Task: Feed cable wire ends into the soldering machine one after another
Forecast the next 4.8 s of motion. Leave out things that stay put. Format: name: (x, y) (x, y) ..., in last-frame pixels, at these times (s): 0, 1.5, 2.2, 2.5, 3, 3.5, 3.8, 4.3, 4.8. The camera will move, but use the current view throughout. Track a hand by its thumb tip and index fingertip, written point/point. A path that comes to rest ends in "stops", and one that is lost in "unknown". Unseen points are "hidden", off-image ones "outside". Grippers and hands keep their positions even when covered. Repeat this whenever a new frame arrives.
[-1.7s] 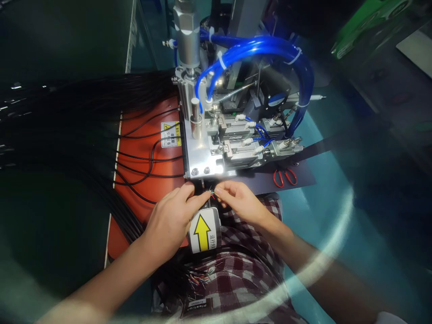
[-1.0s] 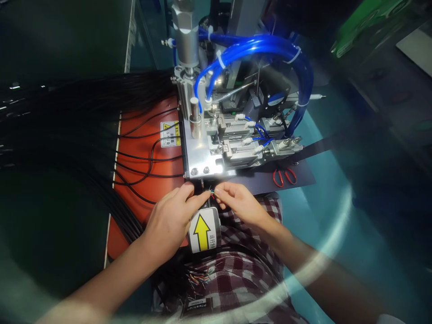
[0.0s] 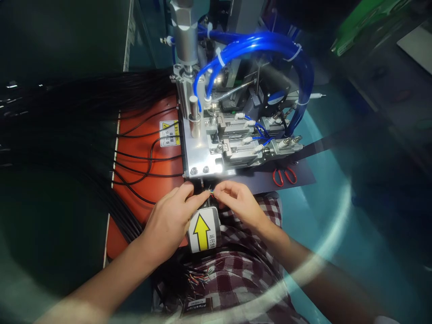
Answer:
left hand: (194, 203)/(209, 192) (195, 203)/(208, 192) (193, 202)/(204, 194) (194, 202)/(204, 195) (194, 202)/(204, 195) (191, 202)/(203, 194) (188, 208)/(202, 194) (188, 208)/(202, 194) (185, 206)/(201, 194)
right hand: (213, 192)/(216, 197) (215, 189)/(215, 192) (210, 187)/(211, 192) (214, 188)/(214, 194) (213, 196)/(215, 203) (214, 188)/(215, 197) (211, 184)/(214, 193) stops

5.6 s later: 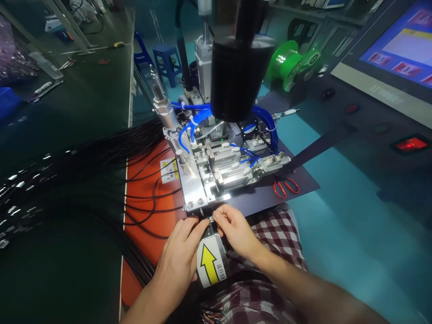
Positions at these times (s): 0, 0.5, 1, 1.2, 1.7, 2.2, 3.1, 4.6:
black cable with stripped wire ends: (205, 221) (207, 221) (199, 230) (194, 230) (195, 230) (203, 225) (194, 231) (153, 219)
left hand: (195, 238)/(208, 222) (195, 240)/(209, 222) (177, 252)/(191, 231) (171, 264)/(183, 235) (169, 261)/(181, 234) (196, 242)/(208, 224) (174, 260)/(183, 233) (161, 294)/(165, 303)
right hand: (213, 212)/(218, 223) (212, 211)/(217, 223) (212, 214)/(219, 224) (212, 214)/(219, 224) (211, 213)/(218, 224) (212, 212)/(218, 224) (212, 214)/(218, 224) (245, 217)/(242, 227)

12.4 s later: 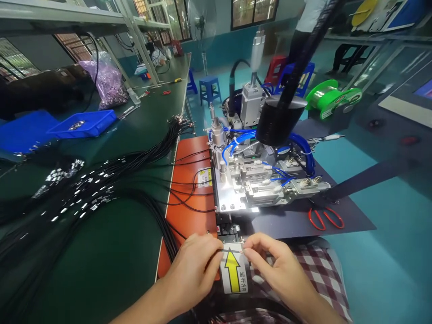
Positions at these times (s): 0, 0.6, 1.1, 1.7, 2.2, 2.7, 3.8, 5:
black cable with stripped wire ends: (226, 250) (222, 260) (215, 274) (168, 220) (135, 207) (182, 245) (235, 239) (234, 238)
left hand: (224, 253)/(229, 257) (237, 268)/(246, 276) (250, 310)/(261, 319) (156, 213)/(170, 216) (128, 203)/(139, 208) (178, 240)/(183, 242) (245, 245)/(247, 253) (247, 243)/(246, 237)
right hand: (245, 247)/(246, 255) (243, 262)/(245, 264) (253, 253)/(246, 267) (251, 256)/(246, 270) (239, 258)/(231, 256) (245, 260)/(239, 242) (258, 235)/(254, 246) (243, 243)/(246, 248)

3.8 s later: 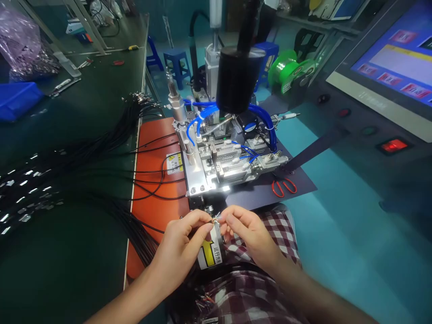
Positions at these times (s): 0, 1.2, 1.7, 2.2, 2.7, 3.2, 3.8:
left hand: (212, 226)/(215, 234) (213, 224)/(214, 218) (208, 216)/(205, 225) (209, 221)/(207, 224) (211, 224)/(208, 227) (212, 225)/(210, 231) (213, 223)/(210, 230)
right hand: (224, 215)/(222, 225) (211, 225)/(214, 229) (209, 230)/(213, 237) (214, 224)/(216, 229) (214, 222)/(218, 228) (216, 220)/(219, 227) (215, 225)/(218, 230)

